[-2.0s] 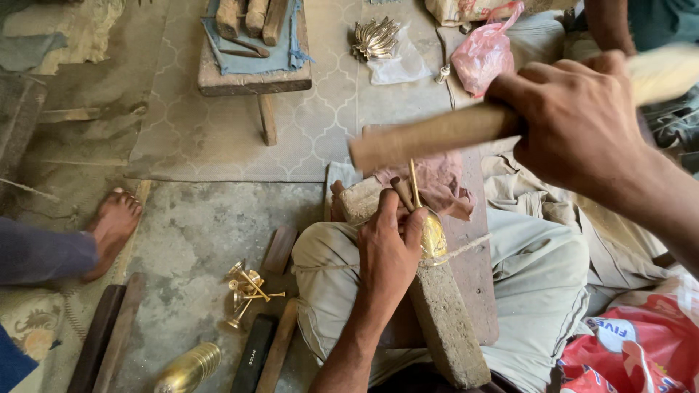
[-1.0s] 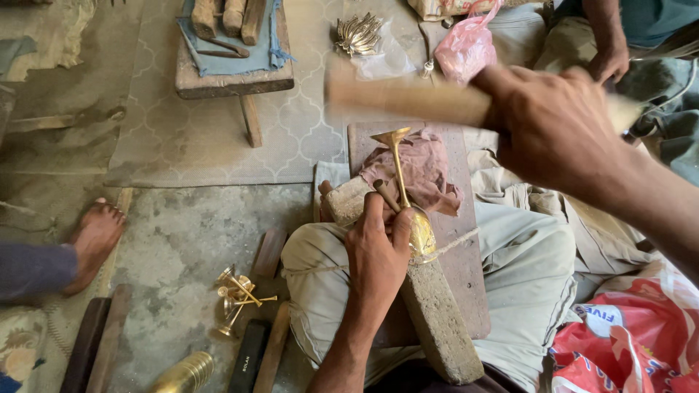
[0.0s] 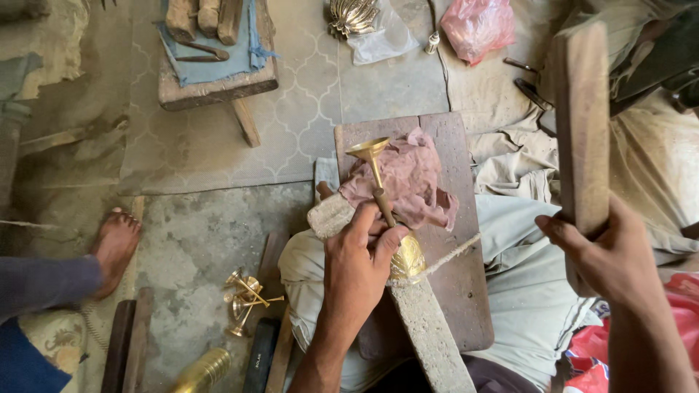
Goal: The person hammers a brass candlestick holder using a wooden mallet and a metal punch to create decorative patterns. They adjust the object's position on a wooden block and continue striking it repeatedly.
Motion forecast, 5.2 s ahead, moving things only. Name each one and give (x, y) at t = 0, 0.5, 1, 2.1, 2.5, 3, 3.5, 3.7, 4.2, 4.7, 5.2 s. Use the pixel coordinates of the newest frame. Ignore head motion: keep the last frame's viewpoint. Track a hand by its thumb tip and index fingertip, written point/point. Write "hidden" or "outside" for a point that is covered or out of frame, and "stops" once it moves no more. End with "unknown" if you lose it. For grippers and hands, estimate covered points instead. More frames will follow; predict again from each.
wooden mallet stick: (583, 153) (437, 155) (497, 196) (489, 187) (488, 136) (474, 128) (479, 179) (482, 177) (492, 145) (479, 157) (470, 153)
metal punch: (386, 210) (395, 212) (364, 221) (411, 217) (400, 203) (415, 203) (424, 208) (420, 208) (405, 207) (405, 208) (399, 201)
left hand: (406, 227)/(389, 211) (412, 233)/(394, 218) (385, 233)/(376, 221) (416, 219)/(408, 213) (416, 217)/(403, 211) (426, 223)/(414, 214) (430, 221)/(424, 210) (429, 220)/(418, 210) (421, 223)/(405, 221) (417, 218)/(405, 217) (415, 215)/(404, 211)
right hand: (540, 221)/(559, 205) (507, 172)/(504, 162) (539, 229)/(538, 195) (540, 189)/(528, 177) (535, 166)/(533, 122) (518, 183)/(507, 161) (514, 191)/(505, 166) (518, 191)/(511, 168) (530, 173)/(529, 141) (513, 159)/(507, 148) (510, 157)/(504, 147)

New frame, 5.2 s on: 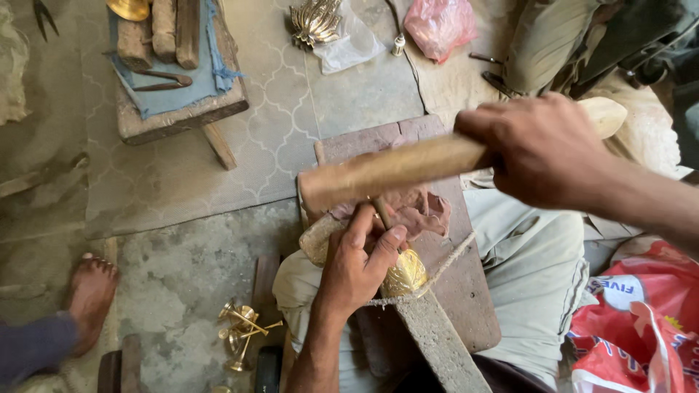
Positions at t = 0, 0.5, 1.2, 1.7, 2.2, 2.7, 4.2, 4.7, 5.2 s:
wooden mallet stick: (448, 155) (448, 151) (477, 176) (441, 165) (440, 186) (445, 192) (454, 198) (443, 190) (437, 186)
metal punch: (383, 215) (379, 211) (377, 214) (392, 235) (389, 232) (394, 236) (388, 239) (388, 232) (387, 232)
left hand: (401, 228)/(390, 223) (399, 225)/(392, 211) (400, 225)/(390, 221) (408, 239)/(395, 237) (405, 241)/(396, 239) (407, 241)/(396, 234) stops
right hand: (488, 155)/(481, 145) (484, 155)/(474, 142) (513, 203)/(526, 168) (499, 206)/(501, 175) (495, 200)/(482, 174) (493, 191)/(482, 178) (505, 193)/(501, 177) (500, 195)/(492, 168) (498, 198)/(491, 174)

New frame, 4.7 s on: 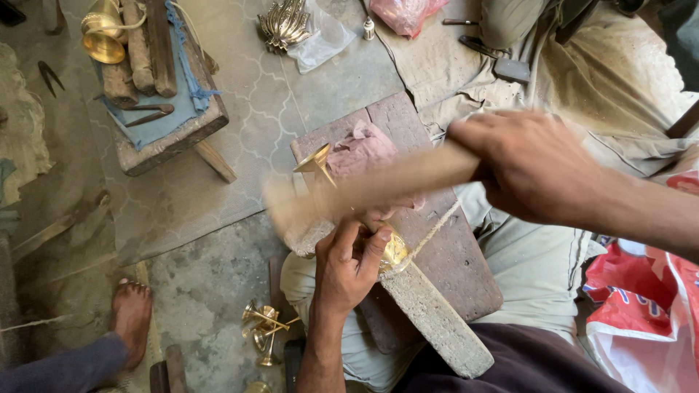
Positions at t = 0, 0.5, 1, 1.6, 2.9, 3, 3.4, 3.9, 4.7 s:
wooden mallet stick: (421, 175) (416, 170) (446, 181) (564, 161) (506, 194) (533, 159) (506, 195) (518, 157) (478, 139)
metal punch: (371, 224) (370, 223) (374, 231) (268, 292) (432, 200) (433, 199) (407, 212) (363, 230) (374, 227)
left hand: (387, 229)/(379, 221) (388, 229)/(380, 221) (388, 232)/(381, 222) (280, 284)/(267, 280) (424, 221)/(418, 204) (422, 222)/(416, 206) (410, 229)/(401, 214) (385, 238)/(366, 222) (392, 244)/(377, 231)
right hand: (480, 172)/(468, 145) (479, 175)/(470, 150) (494, 174)/(490, 160) (550, 228)/(565, 214) (545, 221)/(546, 195) (537, 220)/(546, 189) (564, 215)/(558, 188) (537, 210)/(540, 177) (528, 145)/(500, 114)

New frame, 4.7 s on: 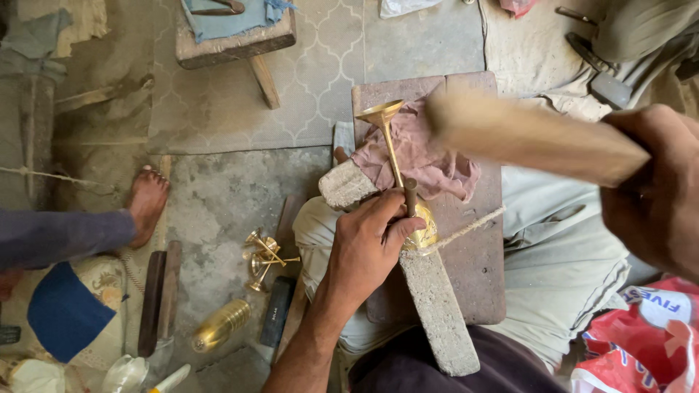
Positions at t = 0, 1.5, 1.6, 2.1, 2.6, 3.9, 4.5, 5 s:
wooden mallet stick: (557, 142) (580, 106) (572, 99) (590, 71) (613, 78) (541, 130) (540, 128) (552, 128)
right hand: (611, 166)/(597, 121) (603, 157)/(609, 108) (600, 158)/(599, 111) (601, 149)/(603, 99) (587, 150)/(607, 94) (608, 161)/(584, 116) (594, 168)/(586, 120) (594, 171)/(591, 126)

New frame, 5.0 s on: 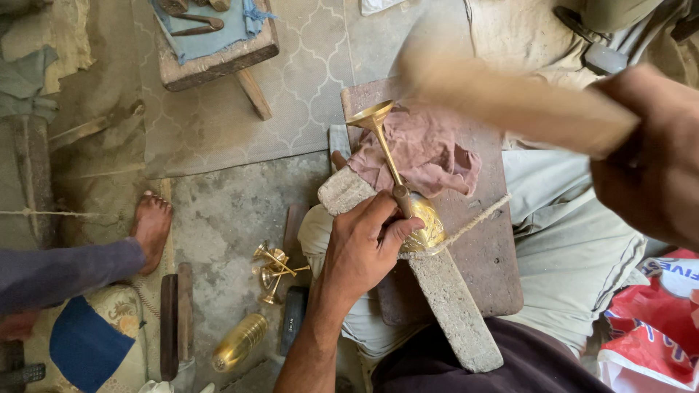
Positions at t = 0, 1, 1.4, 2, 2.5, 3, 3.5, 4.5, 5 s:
wooden mallet stick: (541, 109) (530, 179) (599, 92) (645, 31) (583, 91) (605, 75) (559, 96) (629, 105) (597, 140)
metal punch: (405, 205) (396, 209) (395, 197) (373, 191) (381, 195) (354, 191) (399, 200) (437, 196) (390, 181)
left hand: (424, 224)/(403, 212) (409, 219)/(399, 206) (410, 220)/(393, 204) (396, 210)/(382, 206) (399, 212)/(386, 202) (379, 207)/(361, 201) (413, 224)/(394, 208) (413, 214)/(429, 194) (411, 203)/(406, 193)
right hand: (588, 149)/(580, 103) (615, 194)/(609, 159) (614, 166)/(645, 128) (601, 149)/(618, 114) (599, 134)/(625, 89) (598, 142)/(616, 96) (591, 146)/(596, 101) (631, 162)/(643, 128) (624, 158)/(640, 130)

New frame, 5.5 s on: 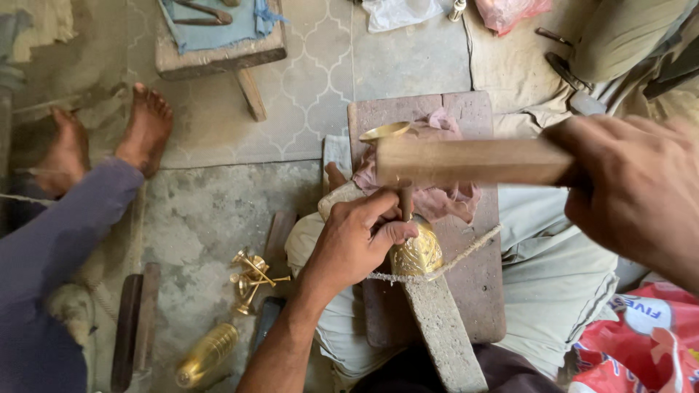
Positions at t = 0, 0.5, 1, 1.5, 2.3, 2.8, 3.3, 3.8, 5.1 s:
wooden mallet stick: (508, 163) (518, 166) (547, 138) (540, 150) (536, 164) (539, 188) (568, 237) (566, 227) (528, 83)
metal punch: (406, 205) (403, 209) (410, 207) (416, 210) (413, 209) (386, 204) (279, 282) (319, 265) (419, 203)
left hand: (419, 228)/(402, 211) (417, 227)/(405, 209) (420, 232)/(407, 213) (420, 232)/(407, 213) (420, 232)/(406, 213) (392, 218)/(385, 211) (299, 281)/(288, 273) (339, 268)/(325, 257) (433, 219)/(416, 204)
right hand: (574, 164)/(565, 130) (582, 162)/(571, 131) (593, 168)/(604, 135) (580, 176)/(578, 144) (592, 178)/(587, 151) (591, 219)/(600, 197) (541, 256)/(556, 252) (535, 252)/(545, 249) (556, 177)/(589, 137)

